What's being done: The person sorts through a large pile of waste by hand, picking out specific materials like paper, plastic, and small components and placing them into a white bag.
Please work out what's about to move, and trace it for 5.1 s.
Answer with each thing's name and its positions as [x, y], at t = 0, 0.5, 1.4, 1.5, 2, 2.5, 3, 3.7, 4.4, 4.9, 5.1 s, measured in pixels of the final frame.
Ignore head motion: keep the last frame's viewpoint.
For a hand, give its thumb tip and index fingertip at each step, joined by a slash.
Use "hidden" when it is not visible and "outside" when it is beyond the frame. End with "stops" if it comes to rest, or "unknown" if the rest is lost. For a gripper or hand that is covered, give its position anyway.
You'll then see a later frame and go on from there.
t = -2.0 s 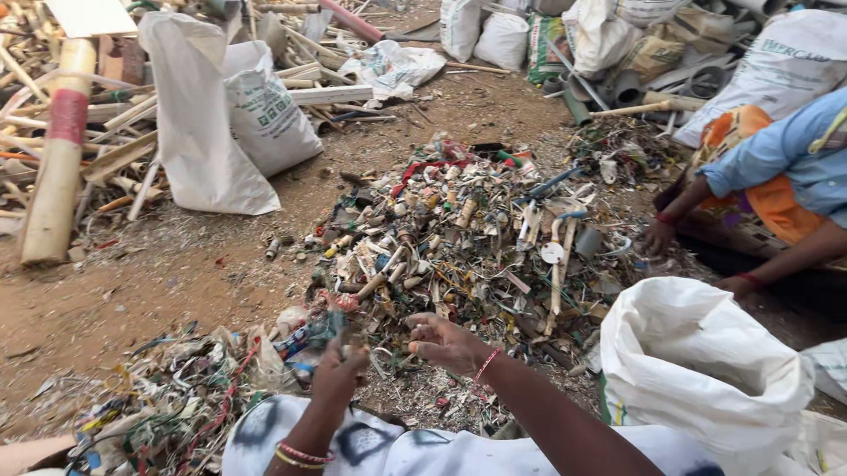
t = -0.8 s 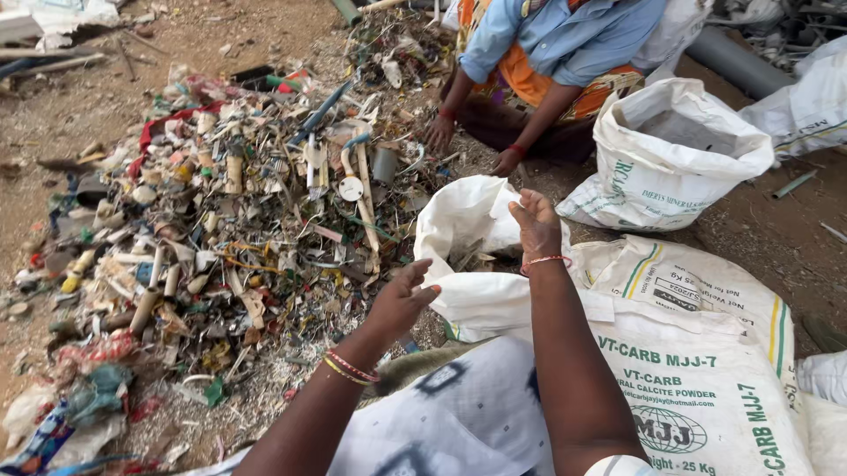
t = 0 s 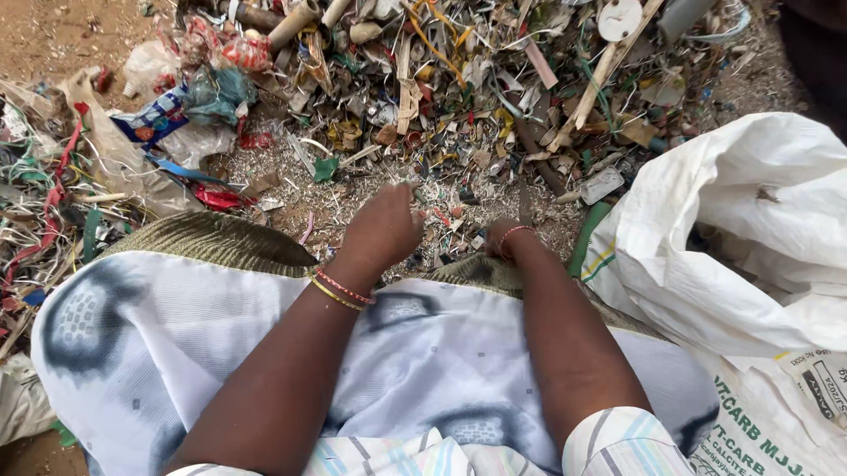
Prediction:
left hand: [420, 214]/[408, 186] [419, 212]/[406, 194] [420, 218]/[403, 192] [418, 216]/[404, 196] [416, 218]/[402, 200] [414, 222]/[405, 207] [417, 215]/[406, 206] [417, 218]/[405, 206] [412, 218]/[399, 203] [401, 194]/[392, 191] [405, 194]/[399, 188]
right hand: [489, 248]/[493, 237] [499, 244]/[510, 231] [440, 243]/[441, 237] [448, 220]/[444, 220] [442, 229]/[429, 216] [474, 244]/[454, 230] [399, 271]/[397, 263] [393, 266]/[388, 231] [488, 203]/[499, 198] [437, 199]/[448, 168] [443, 211]/[439, 200]

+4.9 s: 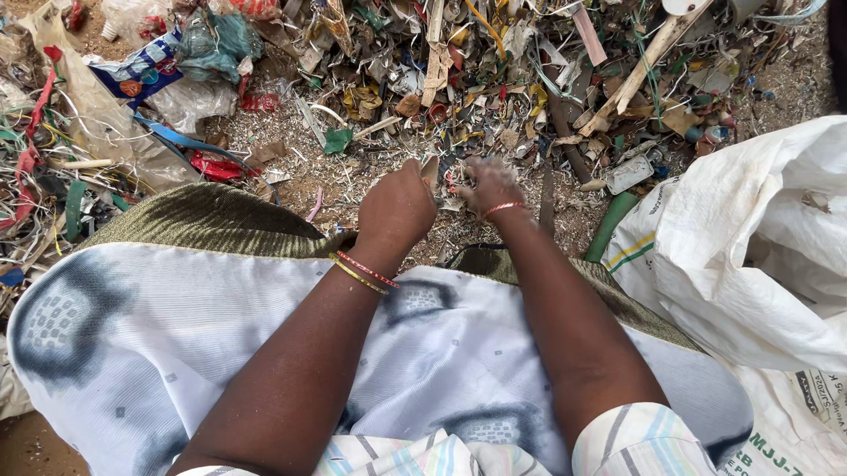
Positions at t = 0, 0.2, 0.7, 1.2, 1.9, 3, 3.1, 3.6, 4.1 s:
handful of brownish scraps: [430, 171] [440, 169] [435, 169] [436, 172] [434, 176] [420, 157] [420, 160] [423, 161] [435, 148]
left hand: [426, 185]/[415, 180] [431, 186]/[423, 178] [426, 186]/[421, 172] [427, 194]/[420, 180] [437, 182]/[433, 184] [424, 163]/[427, 156] [424, 164]/[424, 157] [423, 165]/[421, 155] [418, 133]/[440, 143]
right hand: [455, 189]/[468, 157] [457, 201]/[453, 189] [506, 201]/[510, 184] [489, 205]/[500, 206] [445, 178]/[444, 177] [435, 209]/[437, 206] [453, 197]/[445, 189] [501, 205]/[488, 179] [446, 169]/[425, 112]

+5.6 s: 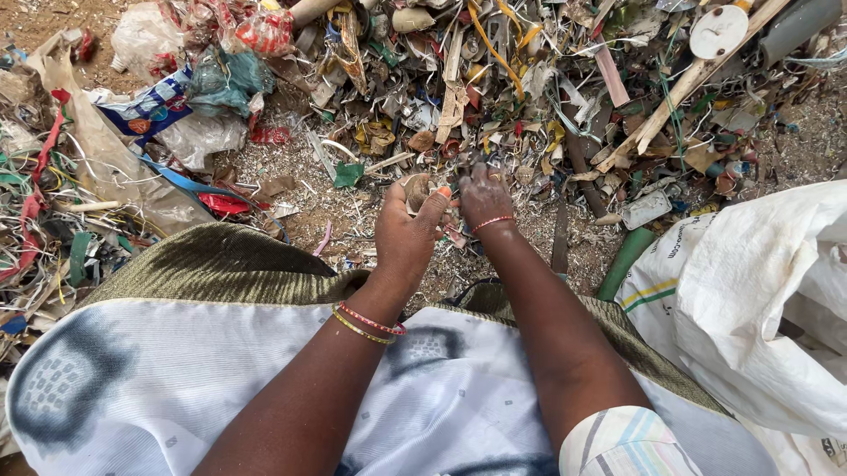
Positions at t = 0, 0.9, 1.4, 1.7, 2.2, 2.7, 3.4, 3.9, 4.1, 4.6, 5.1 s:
tangle of yellow and green straps: [496, 53] [496, 53] [496, 53] [476, 71] [593, 121] [496, 255] [469, 192] [512, 179] [482, 193] [464, 176] [484, 186]
handful of brownish scraps: [418, 190] [428, 190] [430, 196] [426, 195] [440, 192] [441, 194] [419, 188] stops
left hand: [445, 190]/[431, 180] [455, 191]/[437, 183] [460, 196]/[441, 184] [454, 195]/[439, 184] [471, 192]/[450, 183] [470, 195]/[451, 191] [448, 186]/[433, 177] [453, 187]/[437, 177] stops
right hand: [468, 196]/[470, 185] [516, 269]/[507, 265] [476, 134]/[500, 70] [493, 101]/[498, 87] [608, 151]/[611, 131] [508, 258]/[500, 245] [461, 207]/[486, 174] [517, 196]/[514, 189] [481, 218]/[498, 204] [468, 205]/[465, 182] [500, 222]/[500, 188]

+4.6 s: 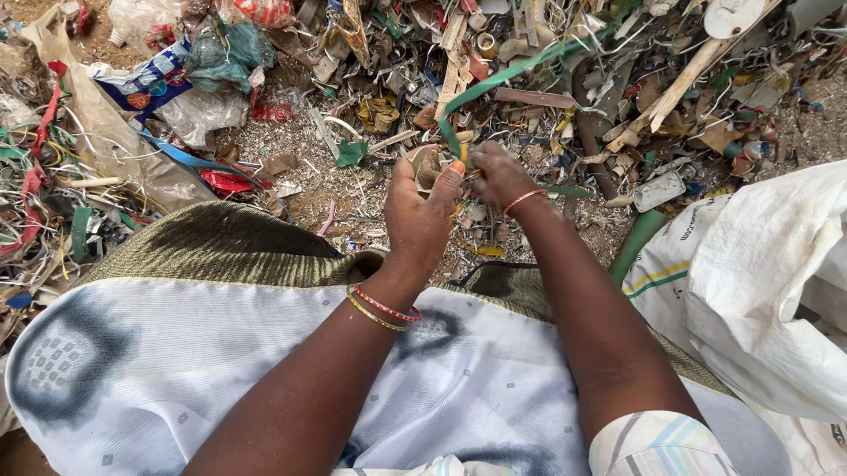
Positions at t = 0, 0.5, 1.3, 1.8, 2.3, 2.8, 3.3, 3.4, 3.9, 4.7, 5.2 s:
tangle of yellow and green straps: [462, 151] [487, 162] [468, 206] [480, 200] [459, 208] [393, 129] [454, 193] [468, 179] [447, 90] [51, 252] [51, 252]
handful of brownish scraps: [427, 168] [422, 167] [422, 167] [427, 164] [423, 160] [408, 159] [416, 181] [415, 188] [342, 195] outside [497, 272]
left hand: [455, 166]/[438, 151] [453, 167]/[437, 151] [454, 167]/[436, 154] [456, 165]/[440, 152] [451, 159]/[436, 148] [437, 157]/[423, 143] [442, 181]/[430, 173] [442, 189]/[421, 186] [363, 191]/[373, 175] outside [499, 240]/[493, 237]
right hand: [469, 186]/[466, 162] [502, 203]/[502, 168] [464, 223]/[465, 208] [496, 220]/[491, 184] [473, 242]/[456, 196] [418, 203]/[413, 180] [448, 225]/[453, 198] [460, 220]/[470, 195] [401, 215]/[409, 160] [285, 257]/[270, 187] [574, 223]/[573, 191]

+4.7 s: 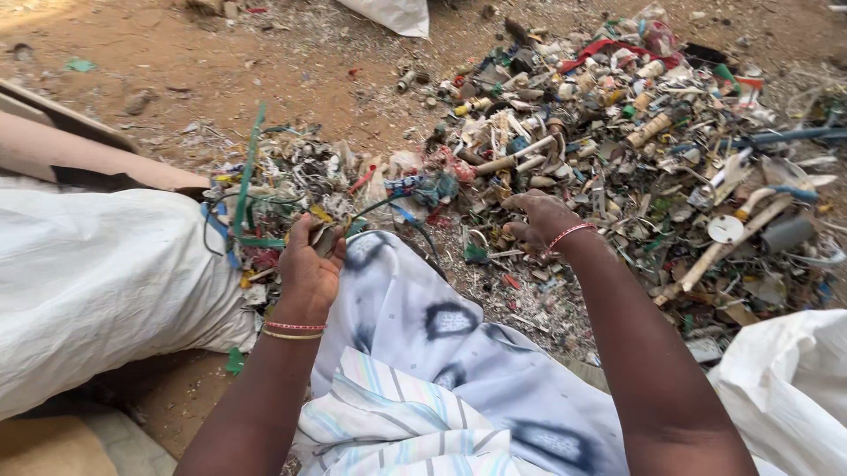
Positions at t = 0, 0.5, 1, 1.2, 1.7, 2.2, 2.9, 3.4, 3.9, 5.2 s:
handful of brownish scraps: [324, 237] [602, 286] [579, 252] [573, 251] [577, 253] [571, 260] [652, 264] [614, 285] [631, 290] [583, 229]
flat pink strip: [607, 254] [607, 254] [607, 254] [607, 254] [607, 254] [607, 254] [607, 254] [607, 254] [607, 254] [660, 201]
left hand: [304, 220]/[314, 223] [606, 263]/[600, 268] [596, 253]/[586, 254] [589, 252]/[580, 253] [597, 256]/[583, 258] [589, 266]/[571, 265] [680, 272]/[655, 273] [629, 288]/[608, 286] [648, 295]/[627, 292] [598, 232]/[589, 233]
right hand: [505, 230]/[507, 203] [648, 307]/[648, 291] [579, 290]/[583, 270] [580, 290]/[569, 279] [618, 305]/[610, 301] [583, 361]/[570, 352] [586, 374]/[579, 362] [597, 391]/[594, 379] [622, 423]/[622, 411] [611, 250]/[607, 232]

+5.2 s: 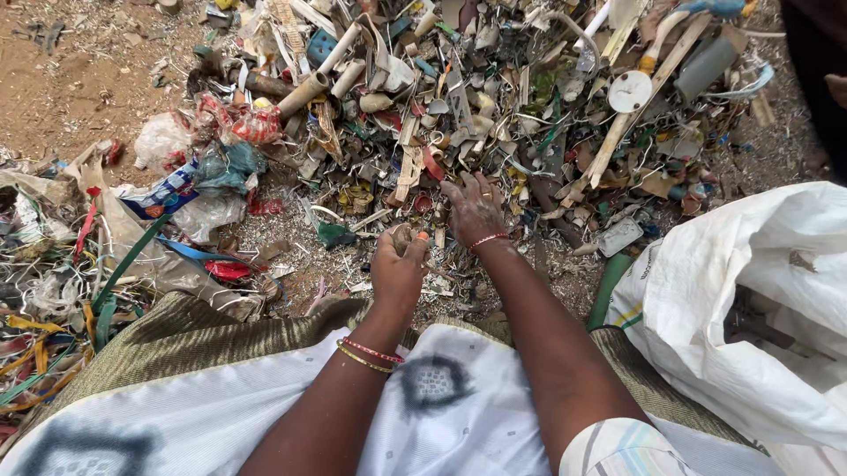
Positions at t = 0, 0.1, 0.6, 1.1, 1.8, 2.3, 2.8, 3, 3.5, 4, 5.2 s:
handful of brownish scraps: [402, 238] [405, 242] [407, 248] [408, 250] [404, 248] [403, 249] [405, 252] [408, 257] [421, 263] [398, 255] [393, 255]
flat pink strip: [484, 198] [488, 195] [469, 271] [469, 271] [461, 267] [456, 264] [461, 212] [444, 239] [416, 242] [418, 239] [364, 247]
left hand: [424, 237]/[415, 237] [427, 238]/[418, 238] [430, 246]/[421, 248] [430, 249]/[420, 245] [425, 247]/[416, 242] [425, 249]/[414, 246] [428, 255]/[416, 249] [434, 257]/[424, 252] [440, 270]/[430, 261] [421, 256]/[410, 250] [413, 255]/[402, 244]
right hand: [461, 212]/[449, 187] [457, 226]/[434, 198] [485, 214]/[484, 200] [446, 240]/[442, 235] [437, 269]/[430, 237] [457, 235]/[458, 242] [474, 199]/[477, 197] [460, 216]/[461, 215] [453, 237]/[457, 241] [437, 243]/[429, 243] [461, 226]/[437, 206]

